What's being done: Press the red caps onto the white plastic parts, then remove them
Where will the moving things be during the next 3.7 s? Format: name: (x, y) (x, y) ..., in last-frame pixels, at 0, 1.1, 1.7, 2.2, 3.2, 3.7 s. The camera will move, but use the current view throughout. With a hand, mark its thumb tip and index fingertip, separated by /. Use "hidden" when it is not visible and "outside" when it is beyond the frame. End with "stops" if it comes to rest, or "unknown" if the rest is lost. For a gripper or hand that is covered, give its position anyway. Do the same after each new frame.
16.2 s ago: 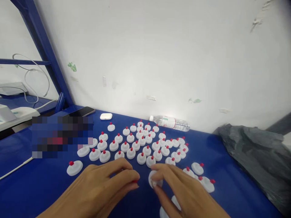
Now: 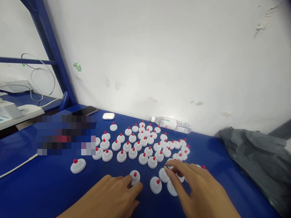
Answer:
white plastic part with red cap: (78, 165) (101, 158) hidden hidden hidden hidden
left hand: (130, 200)/(138, 195) (117, 132)/(120, 127) (126, 119)/(131, 117) (126, 121)/(134, 121) (130, 125)/(131, 124) (127, 121)/(128, 123)
right hand: (172, 171)/(166, 167) (175, 141)/(166, 134) (179, 129)/(167, 128) (178, 132)/(167, 132) (172, 135)/(167, 135) (178, 131)/(172, 135)

